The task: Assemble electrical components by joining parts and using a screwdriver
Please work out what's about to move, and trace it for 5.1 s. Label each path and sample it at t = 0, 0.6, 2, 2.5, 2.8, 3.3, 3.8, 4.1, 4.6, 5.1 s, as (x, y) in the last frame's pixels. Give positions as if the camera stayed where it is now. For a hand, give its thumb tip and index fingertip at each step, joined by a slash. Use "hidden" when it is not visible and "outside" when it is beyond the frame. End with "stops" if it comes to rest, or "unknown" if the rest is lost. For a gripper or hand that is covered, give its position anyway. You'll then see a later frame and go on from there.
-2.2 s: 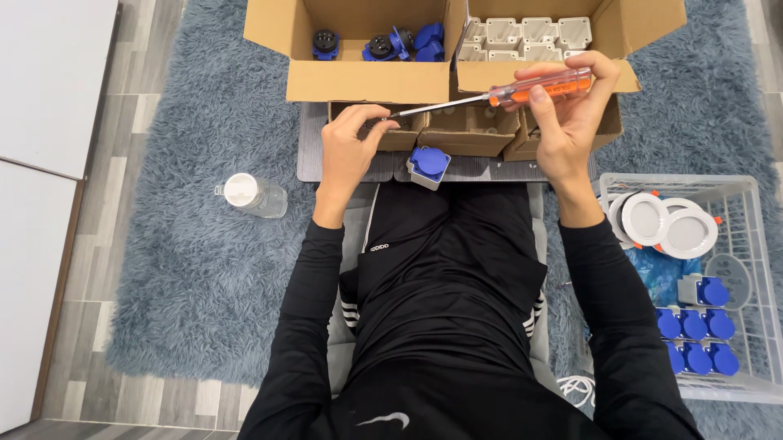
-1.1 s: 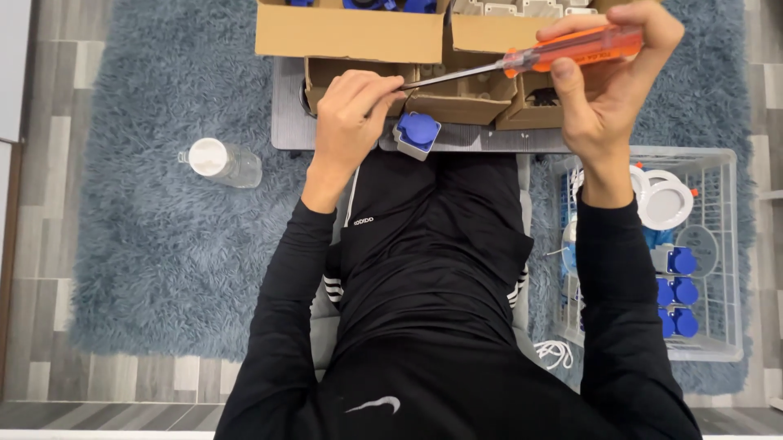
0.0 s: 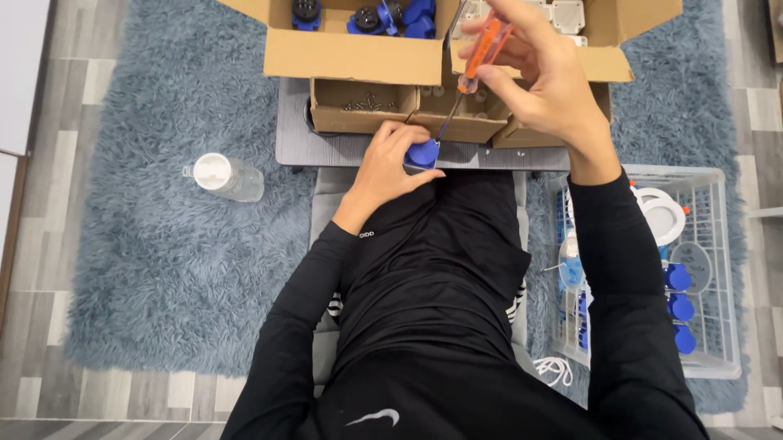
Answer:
right hand: (482, 78)/(489, 0) (487, 84)/(472, 2) (435, 68)/(459, 15) (461, 89)/(453, 18) (433, 76)/(460, 18) (453, 83)/(452, 23) (488, 97)/(454, 14) (450, 87)/(451, 28) (484, 95)/(450, 16) (444, 79)/(456, 21)

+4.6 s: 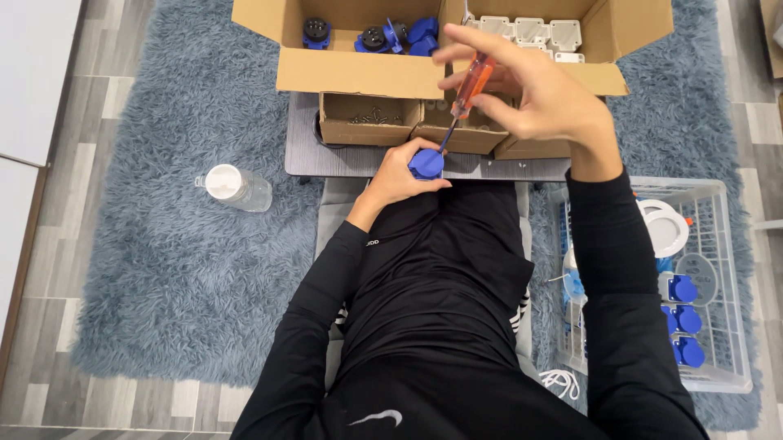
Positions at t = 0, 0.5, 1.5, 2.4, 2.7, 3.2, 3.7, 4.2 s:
orange-handled screwdriver: (471, 87) (466, 86) (462, 89) (442, 99) (459, 97) (507, 87) (510, 89) (514, 88)
left hand: (445, 186)/(439, 155) (445, 187)/(439, 155) (447, 180)/(434, 150) (450, 179)/(423, 144) (448, 178)/(428, 144) (385, 115)/(384, 96) (385, 115)/(385, 104) (387, 116)/(389, 104)
right hand: (482, 105)/(449, 34) (445, 92)/(455, 39) (444, 98)/(471, 49) (439, 109)/(452, 83) (455, 103)/(478, 79) (526, 89)/(561, 66) (529, 89)/(561, 67) (532, 88)/(566, 67)

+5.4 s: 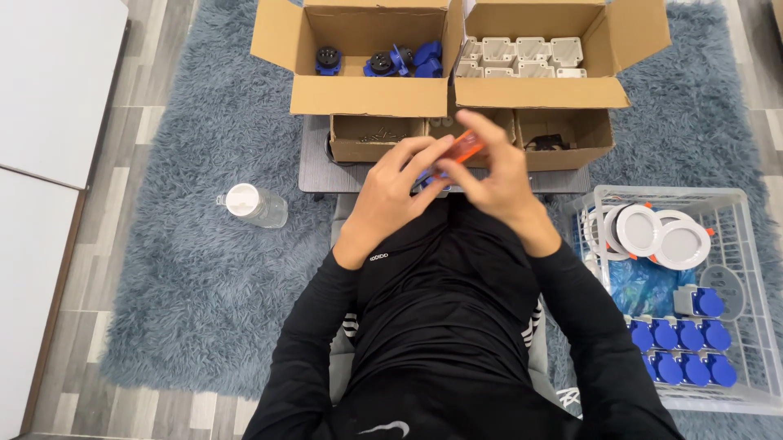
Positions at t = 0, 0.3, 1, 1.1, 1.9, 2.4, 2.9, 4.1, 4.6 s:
orange-handled screwdriver: (455, 153) (417, 153) (377, 142) (381, 137) (418, 150) (421, 155) (417, 151) stops
left hand: (451, 177)/(452, 139) (423, 168)/(418, 125) (388, 149)/(356, 111) (393, 149)/(362, 107) (432, 158)/(430, 126) (438, 164)/(437, 127) (438, 160)/(434, 124) (434, 156)/(430, 117) (432, 154)/(431, 117)
right hand: (440, 163)/(465, 113) (445, 161)/(448, 119) (425, 195)/(429, 170) stops

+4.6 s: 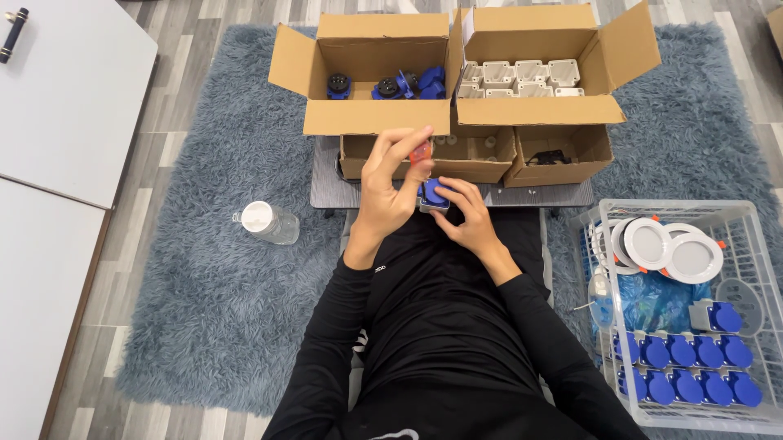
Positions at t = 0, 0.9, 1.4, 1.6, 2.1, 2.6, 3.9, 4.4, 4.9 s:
left hand: (434, 162)/(433, 128) (430, 162)/(434, 130) (429, 163)/(435, 132) (441, 172)/(436, 133) (441, 172)/(434, 134) (442, 172)/(432, 134) (431, 168)/(436, 135) (425, 168)/(439, 137) (442, 176)/(432, 138)

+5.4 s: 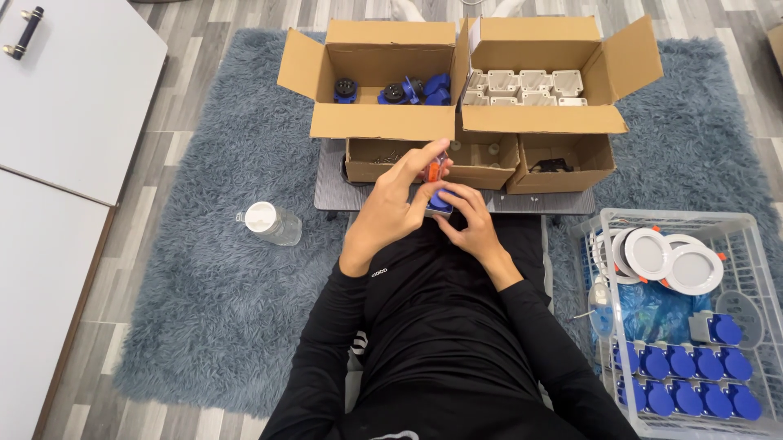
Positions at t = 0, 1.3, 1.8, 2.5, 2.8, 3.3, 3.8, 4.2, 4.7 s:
orange-handled screwdriver: (434, 171) (356, 148) (366, 147) (342, 168) (344, 170) (346, 169) (339, 166) (358, 170) (365, 167)
small metal screw: hidden hidden hidden (449, 182) (448, 185) (445, 190) (418, 197) (413, 214) (409, 211)
left hand: (445, 182)/(448, 140) (369, 149)/(330, 125) (380, 150)/(345, 124) (353, 168)/(276, 144) (356, 170)/(282, 144) (361, 169)/(291, 141) (354, 170)/(284, 132) (376, 174)/(327, 128) (383, 171)/(338, 125)
right hand: (433, 213)/(438, 192) (433, 213)/(438, 192) (434, 212)/(438, 192) (454, 186)/(447, 171) (453, 191)/(451, 177) (446, 196)/(450, 184) (431, 222)/(432, 192) (442, 223)/(428, 200) (429, 221)/(438, 194)

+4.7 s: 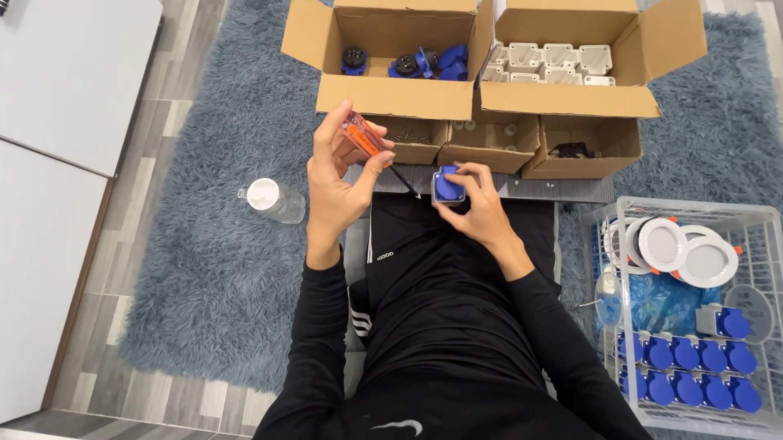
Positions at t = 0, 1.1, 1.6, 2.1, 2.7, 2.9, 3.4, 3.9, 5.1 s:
orange-handled screwdriver: (373, 147) (420, 137) (434, 143) (436, 150) (438, 150) (438, 153) (438, 153) (439, 152) (457, 151)
left hand: (392, 152)/(346, 100) (441, 157)/(419, 99) (430, 137)/(447, 106) (437, 143)/(453, 109) (456, 159)/(453, 119) (440, 149)/(454, 117) (434, 148)/(453, 117) (441, 149)/(459, 118) (472, 173)/(459, 141)

